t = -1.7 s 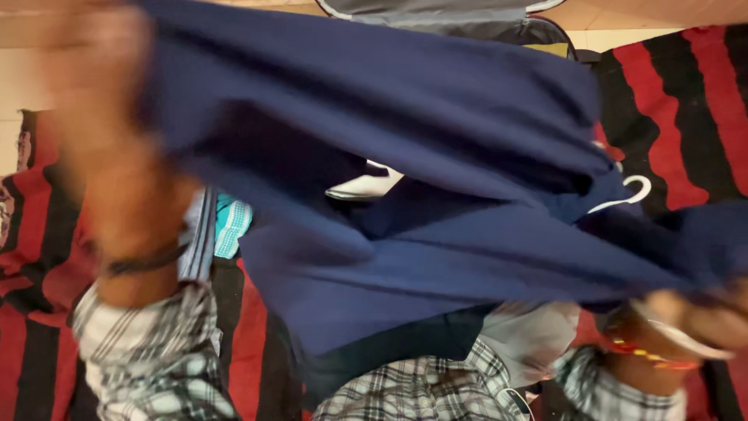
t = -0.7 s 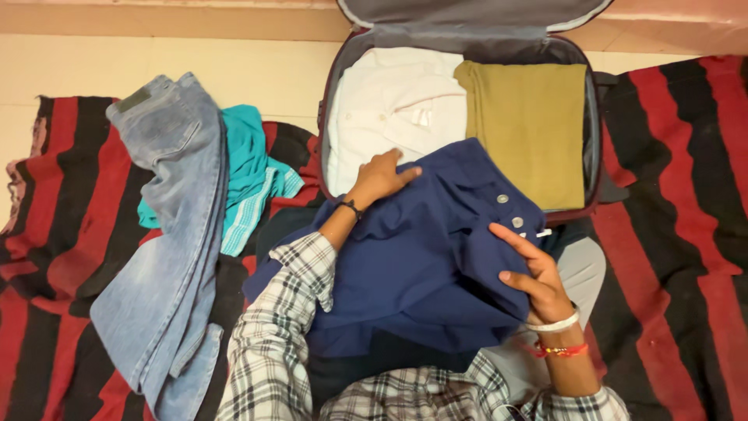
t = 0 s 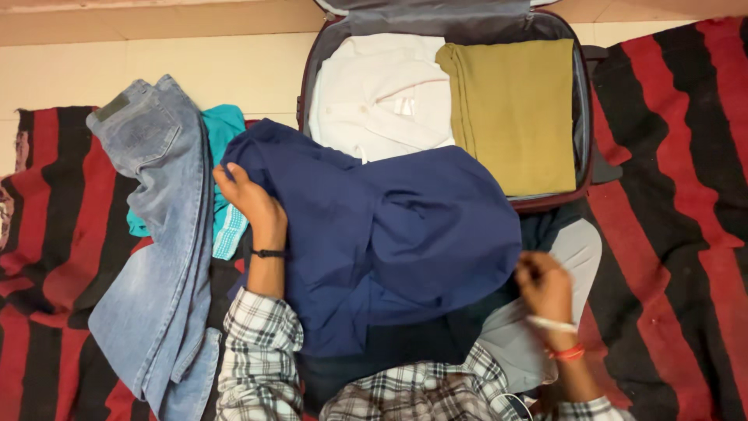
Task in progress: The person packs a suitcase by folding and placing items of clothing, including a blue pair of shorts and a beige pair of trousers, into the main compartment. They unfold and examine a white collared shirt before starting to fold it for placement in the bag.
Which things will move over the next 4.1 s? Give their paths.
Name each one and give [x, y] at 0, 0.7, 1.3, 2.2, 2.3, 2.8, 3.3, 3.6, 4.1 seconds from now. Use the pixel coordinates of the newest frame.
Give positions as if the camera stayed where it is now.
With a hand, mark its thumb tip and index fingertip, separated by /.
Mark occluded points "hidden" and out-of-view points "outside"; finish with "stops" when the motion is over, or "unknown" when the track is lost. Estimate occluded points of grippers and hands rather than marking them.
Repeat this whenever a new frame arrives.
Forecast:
navy blue drawstring pants: [374, 234] [374, 234] [393, 248] [407, 260] [408, 261] [407, 262] [419, 251] [418, 255] [415, 261]
left hand: [231, 161]/[231, 152] [255, 161]/[256, 151] [310, 217]/[288, 172] [351, 198]/[370, 176] [360, 196]/[378, 179] [385, 217]/[401, 206] [416, 224]/[411, 201] [420, 219]/[419, 208] [421, 215]/[424, 210]
right hand: [519, 263]/[524, 250] [678, 352]/[673, 360] [533, 249]/[540, 238] [434, 220]/[432, 206] [413, 217]/[413, 200] [434, 255]/[437, 233] [558, 190]/[581, 187] [504, 202]/[513, 193] [444, 218]/[448, 205]

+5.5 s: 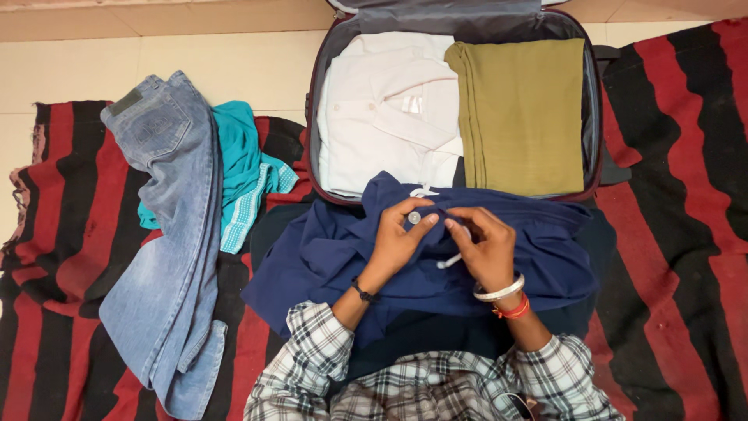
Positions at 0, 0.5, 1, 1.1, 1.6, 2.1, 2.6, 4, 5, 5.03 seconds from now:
left hand: [435, 218]/[433, 209] [438, 222]/[441, 214] [441, 231]/[434, 216] [416, 216]/[406, 202] [414, 199]/[408, 185] [454, 226]/[448, 218] [447, 227]/[451, 227] [450, 228]/[447, 221] [461, 233]/[456, 221] [461, 233]/[456, 221]
right hand: [448, 221]/[453, 211] [455, 221]/[456, 215] [478, 205]/[485, 204] [505, 196]/[514, 195] [519, 174]/[522, 163] [484, 219]/[496, 211] [474, 227]/[474, 220] [461, 224]/[469, 221] [465, 230]/[468, 232] [465, 230]/[469, 233]

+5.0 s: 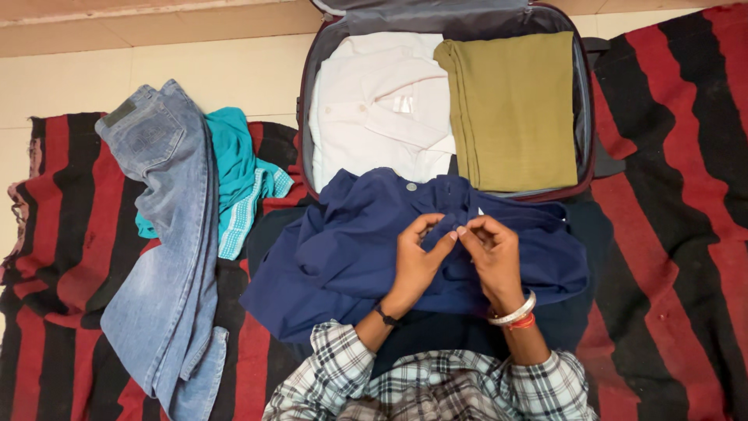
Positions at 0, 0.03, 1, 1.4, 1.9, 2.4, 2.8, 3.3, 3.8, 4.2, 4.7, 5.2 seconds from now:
navy blue drawstring pants: [409, 251] [409, 252] [414, 248] [415, 255] [421, 161] [416, 184] [424, 187] [416, 199] [422, 203] [411, 216] [391, 248] [304, 245]
left hand: [454, 233]/[449, 221] [454, 233]/[450, 221] [360, 226]/[360, 226] [347, 208]/[326, 191] [286, 144]/[257, 108] [305, 264]/[282, 255] [262, 304]/[270, 296] [323, 219]/[308, 200] [361, 156]/[366, 146] [411, 196]/[392, 165] [428, 257]/[406, 219] [265, 237]/[239, 212]
right hand: [459, 230]/[462, 232] [459, 230]/[463, 232] [527, 223]/[547, 211] [552, 241]/[562, 235] [644, 151]/[685, 127] [444, 281]/[447, 280] [564, 319]/[571, 310] [559, 206]/[565, 195] [513, 147]/[515, 130] [458, 183]/[469, 151] [448, 256]/[423, 216] [370, 333]/[369, 247]

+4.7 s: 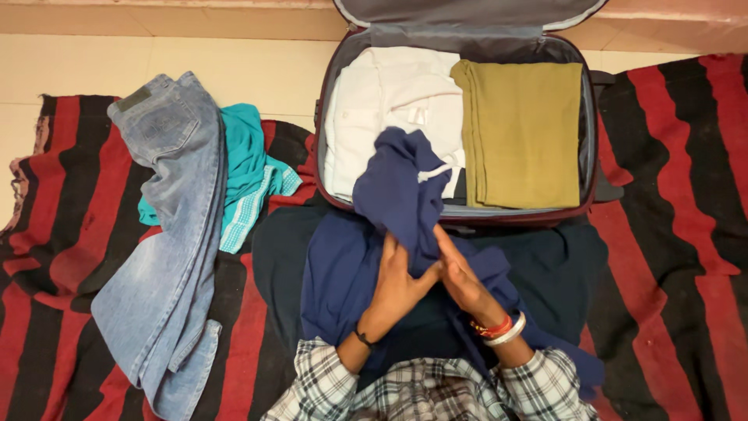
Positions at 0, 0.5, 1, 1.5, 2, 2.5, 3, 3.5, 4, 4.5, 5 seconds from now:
navy blue drawstring pants: [403, 251] [322, 240] [381, 236] [293, 235] [240, 245] [167, 259] stops
beige khaki trousers: [521, 134] [521, 134] [521, 134] [521, 134] [521, 134] [521, 134] [521, 134] [531, 133] [545, 127] [539, 144] [491, 174]
left hand: [437, 265]/[418, 225] [283, 230]/[259, 203] [370, 275]/[337, 233] [184, 264]/[151, 244] unknown
right hand: [458, 264]/[434, 224] [376, 333]/[380, 249] [348, 305]/[343, 288] [392, 293]/[385, 256] [466, 264]/[466, 238] [494, 249]/[492, 230] [523, 187]/[524, 178] [524, 190]/[526, 180] [512, 202]/[534, 164] [529, 208]/[537, 186] [515, 233]/[515, 222]

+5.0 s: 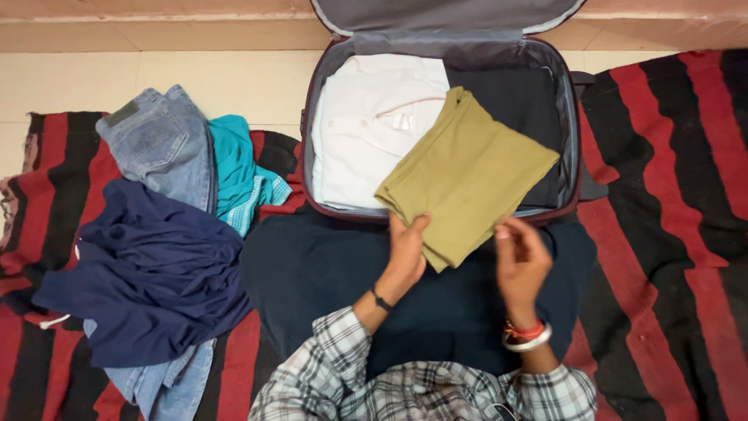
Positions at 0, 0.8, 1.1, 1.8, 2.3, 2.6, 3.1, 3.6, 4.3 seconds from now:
beige khaki trousers: [467, 178] [399, 236] [394, 236] [389, 237] [382, 240] [384, 243] [383, 242] [382, 244] [406, 254]
left hand: [430, 217]/[409, 190] [335, 251]/[337, 226] [320, 247]/[319, 220] [313, 239]/[320, 231] [303, 248]/[291, 232] [311, 251]/[292, 232] [309, 245]/[294, 233] [322, 253]/[309, 251] [321, 247]/[307, 228]
right hand: [502, 233]/[502, 222] [489, 241]/[472, 237] [474, 259]/[465, 241] [464, 255]/[455, 242] [449, 267]/[443, 250] [460, 260]/[462, 238] [455, 254]/[470, 235] [446, 256]/[467, 236] [490, 283]/[480, 270]

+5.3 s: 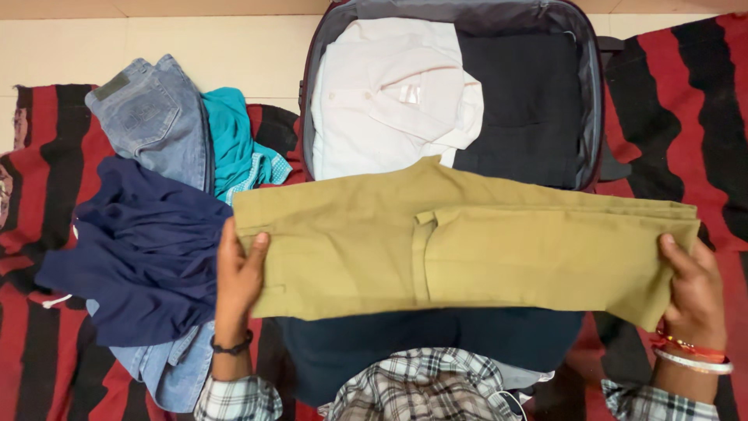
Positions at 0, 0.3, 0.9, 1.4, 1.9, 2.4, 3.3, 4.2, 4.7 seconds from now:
beige khaki trousers: [456, 251] [430, 256] [429, 274] [427, 269] [427, 269] [427, 269] [427, 269] [428, 271] [447, 275]
left hand: [267, 234]/[261, 216] [269, 240]/[259, 226] [260, 263]/[249, 252] [400, 287]/[401, 269] [396, 275]/[390, 243] [336, 269]/[324, 239] [425, 276]/[421, 232] [346, 257]/[344, 245] [270, 240]/[251, 241]
right hand: [664, 237]/[653, 221] [597, 232]/[595, 225] [602, 253]/[605, 244] [495, 271]/[499, 250] [529, 258]/[541, 229] [510, 270]/[519, 237] [482, 275]/[486, 256] [514, 269]/[508, 266] [624, 268]/[621, 256]

